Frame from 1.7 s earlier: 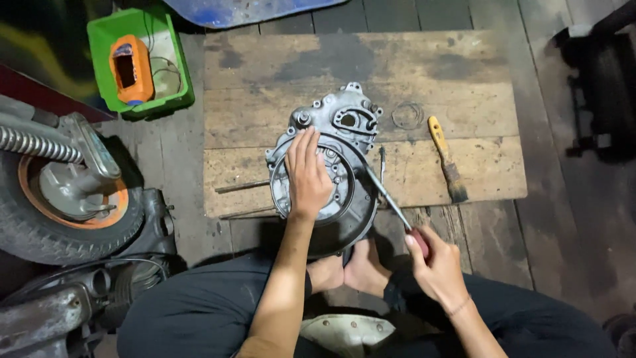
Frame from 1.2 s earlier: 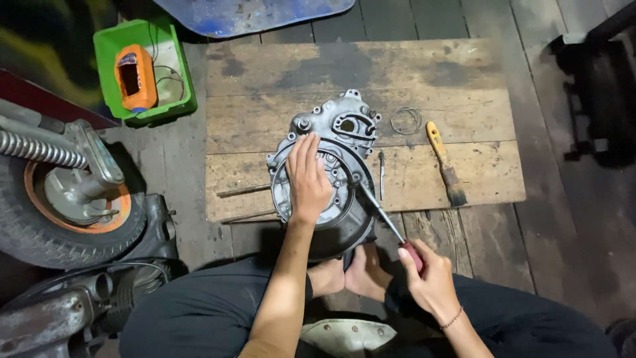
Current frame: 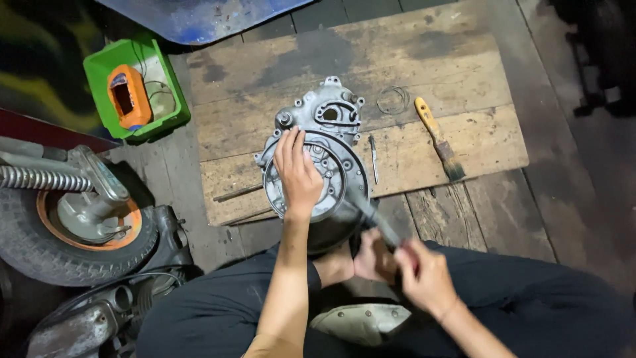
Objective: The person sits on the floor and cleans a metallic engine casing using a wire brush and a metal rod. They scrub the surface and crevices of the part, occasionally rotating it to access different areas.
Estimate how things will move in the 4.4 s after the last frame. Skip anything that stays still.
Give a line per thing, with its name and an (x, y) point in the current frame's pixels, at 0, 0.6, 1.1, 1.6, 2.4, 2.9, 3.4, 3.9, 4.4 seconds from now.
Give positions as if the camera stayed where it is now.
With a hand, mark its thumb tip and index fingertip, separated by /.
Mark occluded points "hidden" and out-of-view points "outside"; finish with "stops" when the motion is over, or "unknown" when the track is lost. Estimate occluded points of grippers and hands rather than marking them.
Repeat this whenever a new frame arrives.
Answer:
wire brush with red handle: (384, 229) (411, 203) (408, 165) (400, 177) (379, 193) (390, 203) (388, 212) (378, 190) (366, 161)
right hand: (400, 255)/(399, 255) (421, 236)/(421, 230) (420, 192)/(419, 186) (412, 205)/(411, 201) (391, 220)/(393, 213) (404, 234)/(404, 235) (402, 238)/(404, 243) (388, 215)/(387, 218) (372, 190)/(377, 190)

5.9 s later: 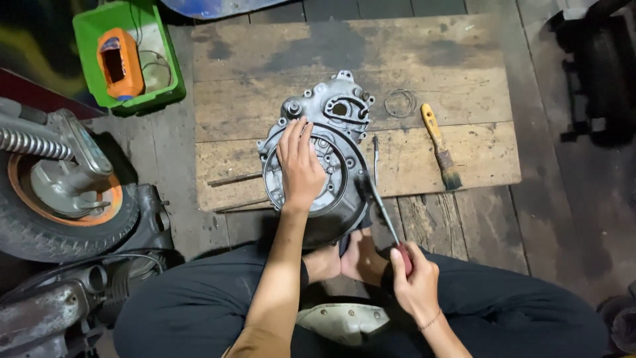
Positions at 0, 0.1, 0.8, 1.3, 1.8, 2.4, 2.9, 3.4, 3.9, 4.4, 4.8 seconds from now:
wire brush with red handle: (387, 219) (383, 195) (485, 213) (474, 212) (469, 210) (467, 210) (436, 212) (376, 181) (370, 171) (360, 256) (385, 208)
left hand: (311, 145)/(312, 123) (309, 147)/(312, 124) (367, 178)/(355, 141) (376, 200)/(373, 165) (380, 209)/(375, 172) (362, 168)/(347, 129) (375, 202)/(365, 165) (322, 169)/(310, 146) (318, 171)/(308, 148) (284, 168)/(287, 149) (285, 170)/(291, 154)
right hand: (395, 252)/(396, 259) (390, 225)/(389, 228) (484, 243)/(471, 250) (475, 243)/(462, 250) (469, 241)/(458, 249) (468, 240)/(463, 257) (444, 245)/(435, 246) (387, 212)/(386, 209) (384, 197)/(383, 201) (379, 282)/(378, 289) (402, 232)/(404, 239)

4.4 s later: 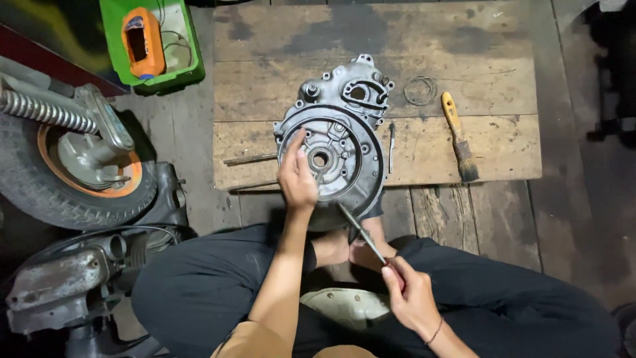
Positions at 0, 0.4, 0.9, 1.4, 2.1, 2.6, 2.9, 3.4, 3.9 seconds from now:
wire brush with red handle: (370, 244) (397, 197) (398, 171) (388, 231) (395, 176) (399, 178) (379, 141) (385, 148) (402, 159)
right hand: (387, 269)/(385, 276) (413, 221)/(414, 229) (406, 195)/(404, 204) (401, 256)/(399, 265) (404, 203)/(403, 212) (414, 207)/(411, 207) (392, 167)/(394, 168) (397, 172)/(397, 172) (412, 185)/(409, 186)

